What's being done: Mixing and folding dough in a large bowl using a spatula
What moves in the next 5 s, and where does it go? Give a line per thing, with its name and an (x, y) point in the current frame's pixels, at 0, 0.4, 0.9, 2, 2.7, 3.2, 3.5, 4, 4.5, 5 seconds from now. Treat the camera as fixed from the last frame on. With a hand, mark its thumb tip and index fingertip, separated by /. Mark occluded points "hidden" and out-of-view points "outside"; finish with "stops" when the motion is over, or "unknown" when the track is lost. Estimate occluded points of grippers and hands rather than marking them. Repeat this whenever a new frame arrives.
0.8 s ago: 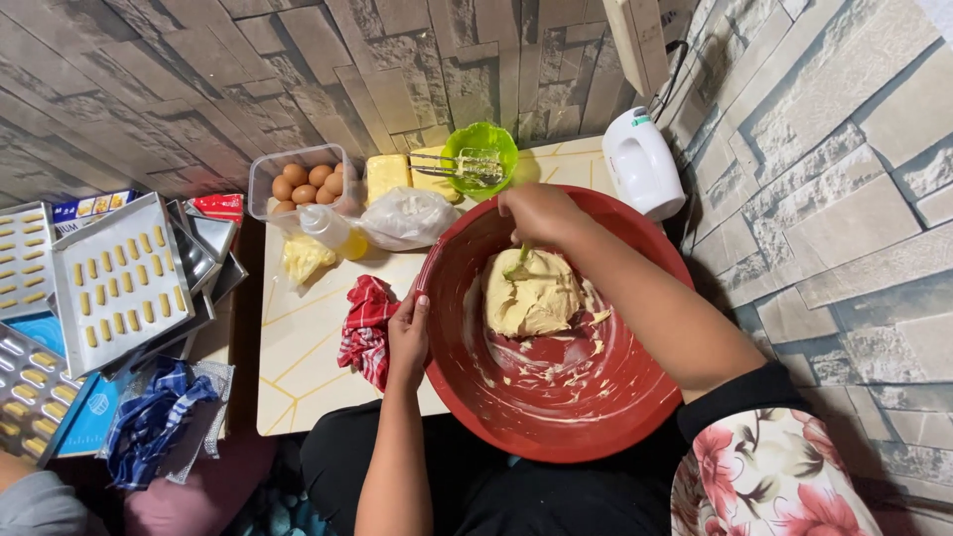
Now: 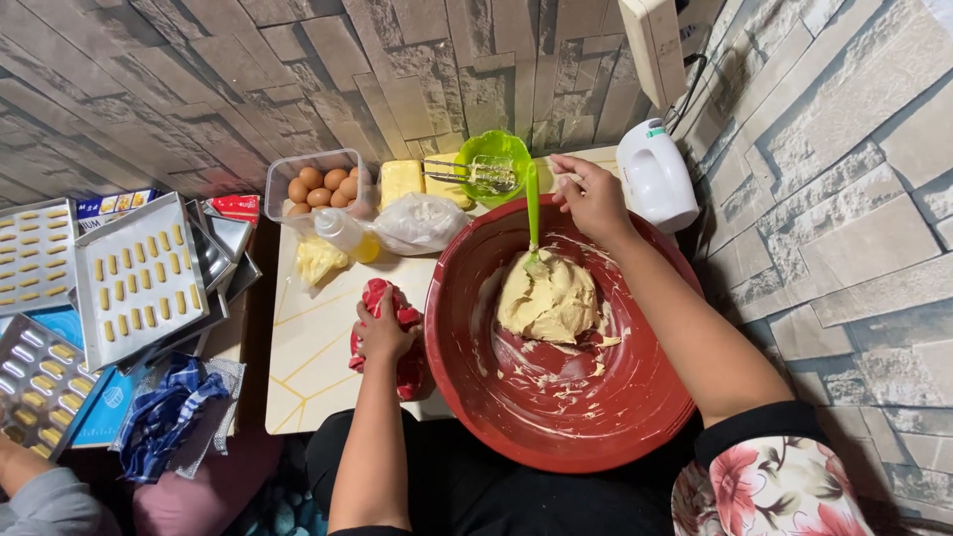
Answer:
green spatula: (533, 216) (533, 216) (533, 216) (557, 237) (598, 276) (544, 259) (524, 311) (530, 370) (531, 325) (535, 286)
left hand: (420, 328)/(388, 291) (391, 300)/(390, 311) (391, 304)/(390, 297) (432, 297)/(424, 278) stops
right hand: (565, 178)/(554, 156) (590, 245)/(572, 234) (609, 257)/(603, 246) (569, 206)/(571, 203) (658, 286)/(662, 295) (576, 263)/(576, 265) (550, 308)/(551, 310) (580, 378)/(564, 373) (581, 334)/(567, 334) (566, 299)/(565, 298)

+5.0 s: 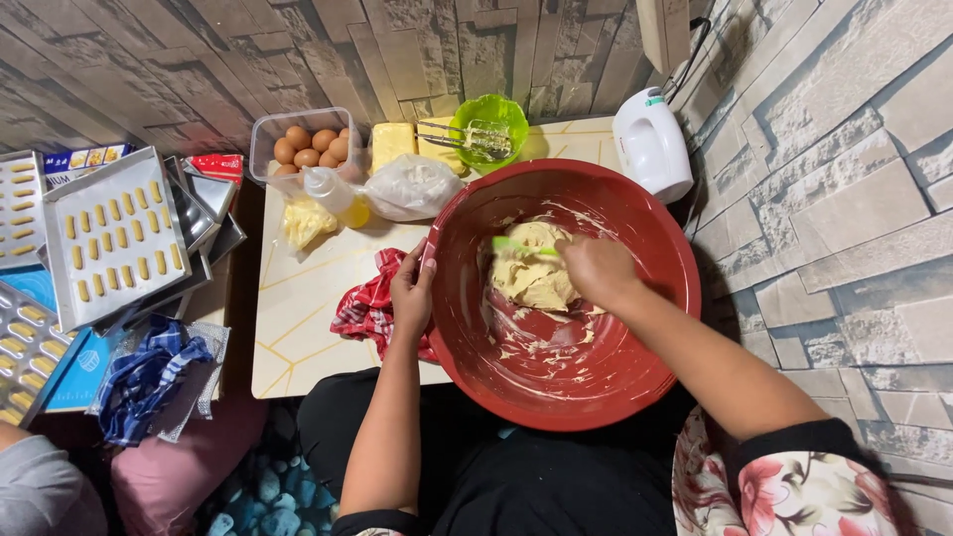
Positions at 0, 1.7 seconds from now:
green spatula: (539, 250) (563, 182)
lump of pale dough: (536, 268) (566, 253)
left hand: (431, 260)/(423, 236) (347, 454)/(343, 435)

